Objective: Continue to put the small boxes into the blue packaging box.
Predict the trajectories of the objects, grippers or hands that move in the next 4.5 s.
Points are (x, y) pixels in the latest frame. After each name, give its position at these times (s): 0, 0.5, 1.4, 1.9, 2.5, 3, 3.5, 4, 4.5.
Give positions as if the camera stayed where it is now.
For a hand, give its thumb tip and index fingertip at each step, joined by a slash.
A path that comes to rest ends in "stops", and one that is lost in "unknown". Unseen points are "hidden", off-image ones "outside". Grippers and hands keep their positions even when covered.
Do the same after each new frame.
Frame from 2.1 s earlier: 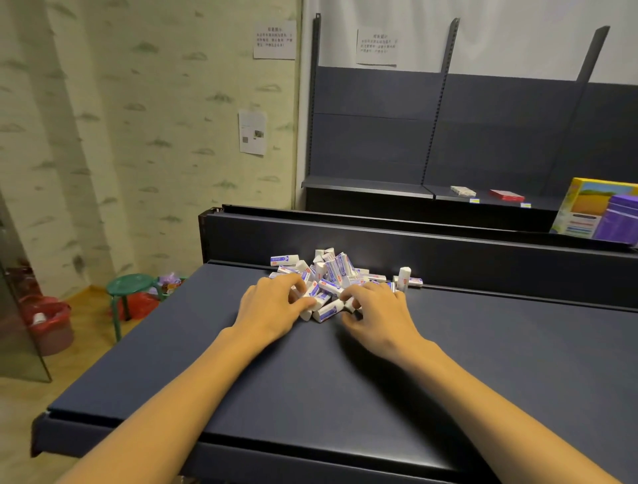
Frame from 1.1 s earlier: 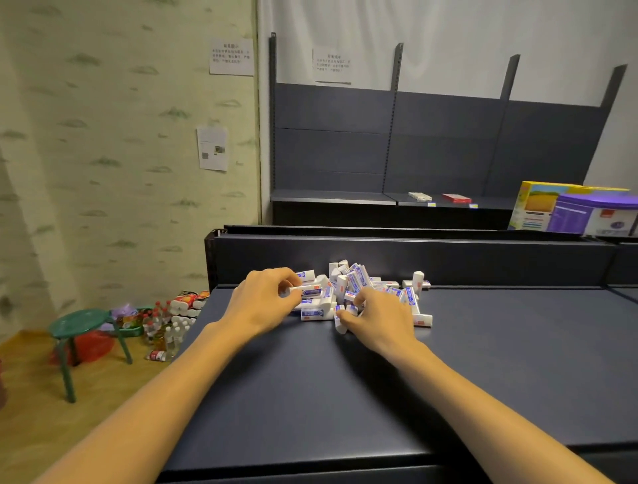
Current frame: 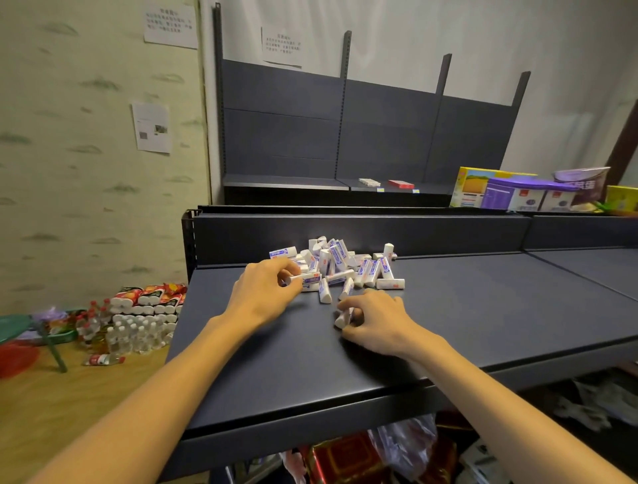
small white and blue box: (304, 277) (313, 285) (593, 331) outside outside outside outside outside outside
small white and blue box: (344, 318) (351, 315) outside outside outside outside outside outside outside
left hand: (302, 277)/(300, 273) (306, 285)/(306, 283) (541, 323)/(541, 328) (629, 322)/(622, 323) outside/(636, 284) outside outside outside outside
right hand: (340, 319)/(334, 306) (349, 315)/(345, 311) (619, 354)/(606, 337) outside outside outside outside outside outside

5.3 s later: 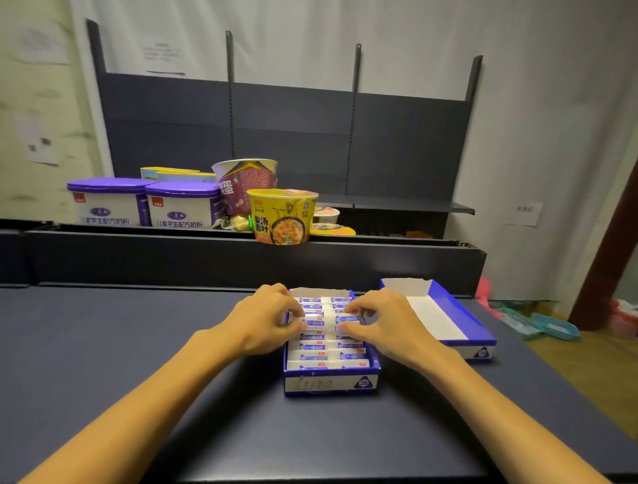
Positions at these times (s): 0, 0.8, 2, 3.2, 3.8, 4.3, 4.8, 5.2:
small white and blue box: (309, 322) (313, 323) (301, 340) hidden hidden hidden hidden hidden
small white and blue box: (344, 320) (344, 323) (341, 342) hidden hidden hidden hidden hidden
left hand: (309, 321)/(308, 312) (303, 303)/(305, 290) (23, 381)/(33, 354) unknown
right hand: (338, 324)/(343, 306) (336, 325)/(339, 309) (74, 377)/(82, 338) outside outside outside outside outside

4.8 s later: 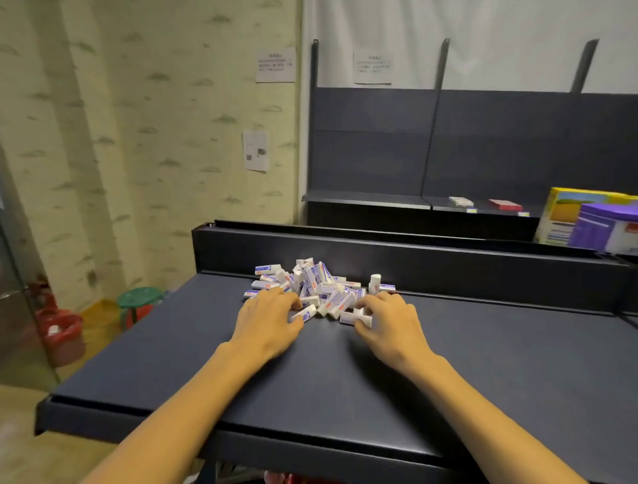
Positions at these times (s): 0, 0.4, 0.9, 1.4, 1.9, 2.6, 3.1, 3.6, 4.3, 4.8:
small white and blue box: (304, 314) (303, 313) (301, 319) (304, 318) (304, 304) (352, 304) (492, 352) outside outside outside
small white and blue box: (355, 319) (354, 318) (354, 321) (356, 330) (360, 334) (436, 346) (585, 390) outside outside outside
left hand: (303, 309)/(301, 302) (305, 310)/(301, 303) (300, 313)/(295, 312) (301, 314)/(306, 300) (297, 309)/(304, 293) (358, 324)/(352, 310) (509, 373)/(495, 353) outside outside outside
right hand: (357, 316)/(354, 302) (359, 319)/(362, 313) (358, 320)/(362, 326) (362, 333)/(362, 322) (361, 334)/(361, 330) (409, 342)/(410, 332) (564, 394)/(565, 371) outside outside outside

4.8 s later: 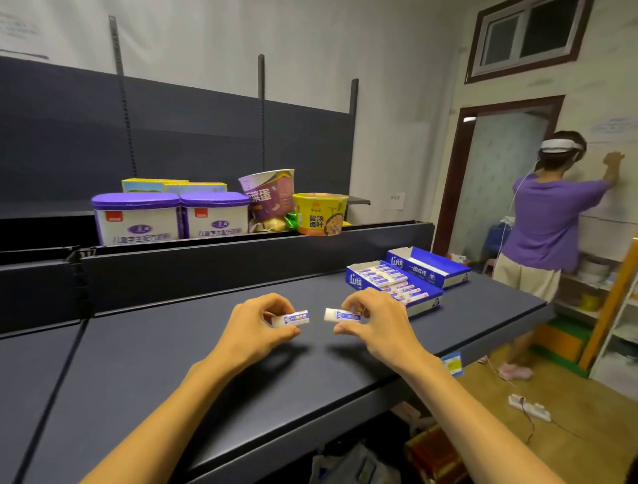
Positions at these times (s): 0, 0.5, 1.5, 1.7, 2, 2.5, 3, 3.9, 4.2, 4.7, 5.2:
small white and blue box: (291, 319) (379, 291) (393, 278) (395, 278) (393, 284) (397, 286) (399, 287) (399, 287) hidden hidden hidden
small white and blue box: (343, 316) (421, 286) (414, 276) (415, 269) (416, 272) (413, 280) (419, 282) (419, 282) hidden hidden hidden
left hand: (299, 332)/(294, 319) (385, 300)/(375, 290) (398, 280)/(387, 272) (399, 280)/(388, 273) (400, 285)/(386, 280) (388, 278)/(377, 268) (378, 281)/(371, 272) (292, 376)/(272, 354) outside/(57, 480) unknown
right hand: (330, 326)/(340, 307) (406, 294)/(408, 280) (401, 283)/(397, 273) (403, 276)/(399, 266) (404, 279)/(398, 269) (401, 287)/(394, 277) (400, 280)/(392, 267) (323, 343)/(302, 320) (160, 442)/(135, 400) outside unknown

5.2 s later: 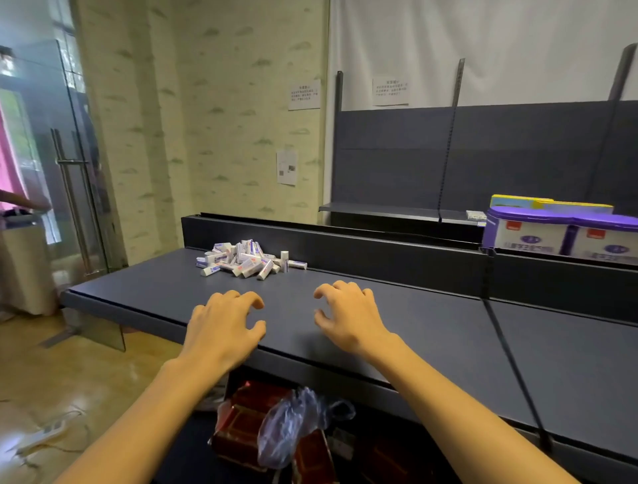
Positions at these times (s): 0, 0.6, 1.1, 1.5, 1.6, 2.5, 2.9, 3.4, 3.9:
small white and blue box: (210, 269) (210, 269) (210, 267) (215, 269) (214, 269) (212, 266) (223, 264) (238, 275) (279, 303)
small white and blue box: (253, 268) (253, 268) (253, 268) (254, 268) (251, 270) (240, 272) (252, 270) (274, 287) (329, 324)
left hand: (267, 311)/(263, 293) (206, 289)/(208, 281) (204, 262)/(204, 256) (203, 264)/(205, 262) (201, 263)/(206, 261) (199, 262)/(205, 258) (206, 259)/(214, 255) (215, 272)/(226, 278) (252, 306)/(258, 306)
right hand: (316, 305)/(315, 288) (263, 279)/(267, 272) (242, 265)/(246, 264) (240, 266)/(247, 259) (236, 264)/(245, 255) (230, 268)/(237, 261) (239, 268)/(244, 261) (258, 286)/(264, 278) (309, 319)/(321, 308)

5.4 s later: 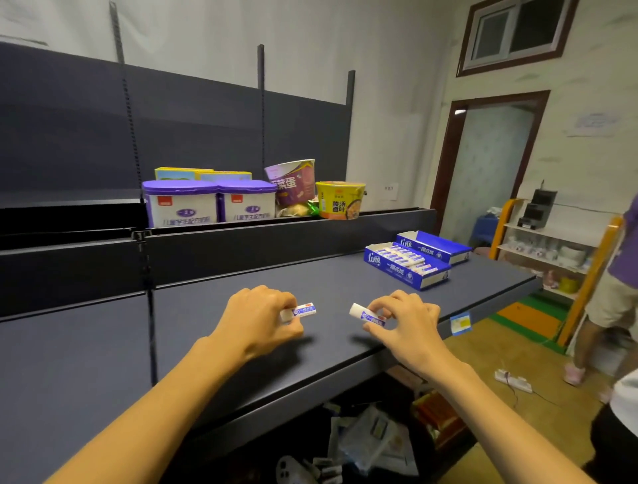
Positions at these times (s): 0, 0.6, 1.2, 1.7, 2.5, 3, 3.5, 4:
small white and blue box: (299, 311) (409, 284) (418, 251) (421, 251) (421, 262) stops
small white and blue box: (368, 315) (461, 287) (442, 250) (438, 248) (448, 249) (443, 255) (450, 256) (457, 256)
left hand: (299, 315)/(294, 309) (403, 285)/(394, 279) (416, 258)/(405, 248) (417, 256)/(407, 250) (415, 264)/(403, 256) (407, 252)/(397, 246) (388, 263)/(376, 258) (326, 289)/(309, 278)
right hand: (362, 319)/(367, 305) (445, 294)/(444, 281) (429, 256)/(423, 246) (421, 257)/(415, 249) (425, 258)/(415, 249) (421, 264)/(411, 255) (400, 247)/(388, 239) (343, 273)/(325, 256)

